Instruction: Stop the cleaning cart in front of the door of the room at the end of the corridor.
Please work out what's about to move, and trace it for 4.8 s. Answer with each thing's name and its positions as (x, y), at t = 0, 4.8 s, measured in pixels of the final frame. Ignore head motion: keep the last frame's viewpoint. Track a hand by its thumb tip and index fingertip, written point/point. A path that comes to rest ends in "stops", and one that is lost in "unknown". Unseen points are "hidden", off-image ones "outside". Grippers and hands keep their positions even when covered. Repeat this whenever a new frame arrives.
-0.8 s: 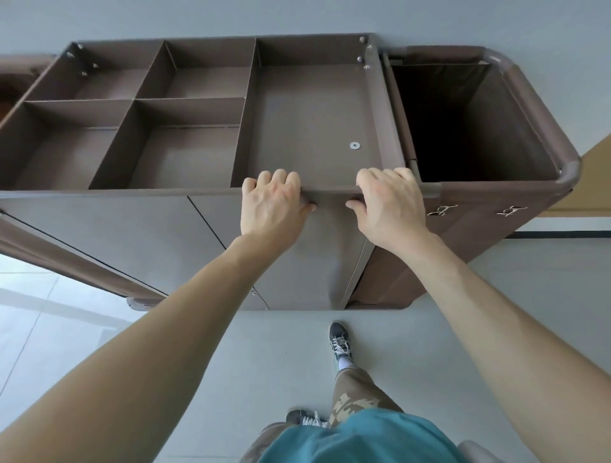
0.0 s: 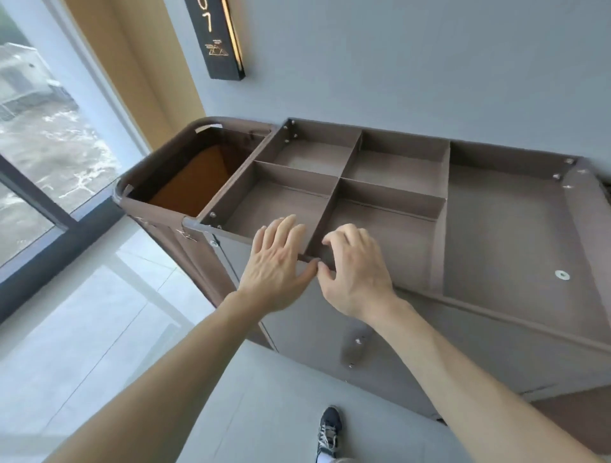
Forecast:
brown housekeeping cleaning cart: (391, 253) (219, 200)
left hand: (320, 257)/(307, 231) (156, 213)/(140, 208)
right hand: (322, 263)/(329, 248) (160, 215)/(181, 223)

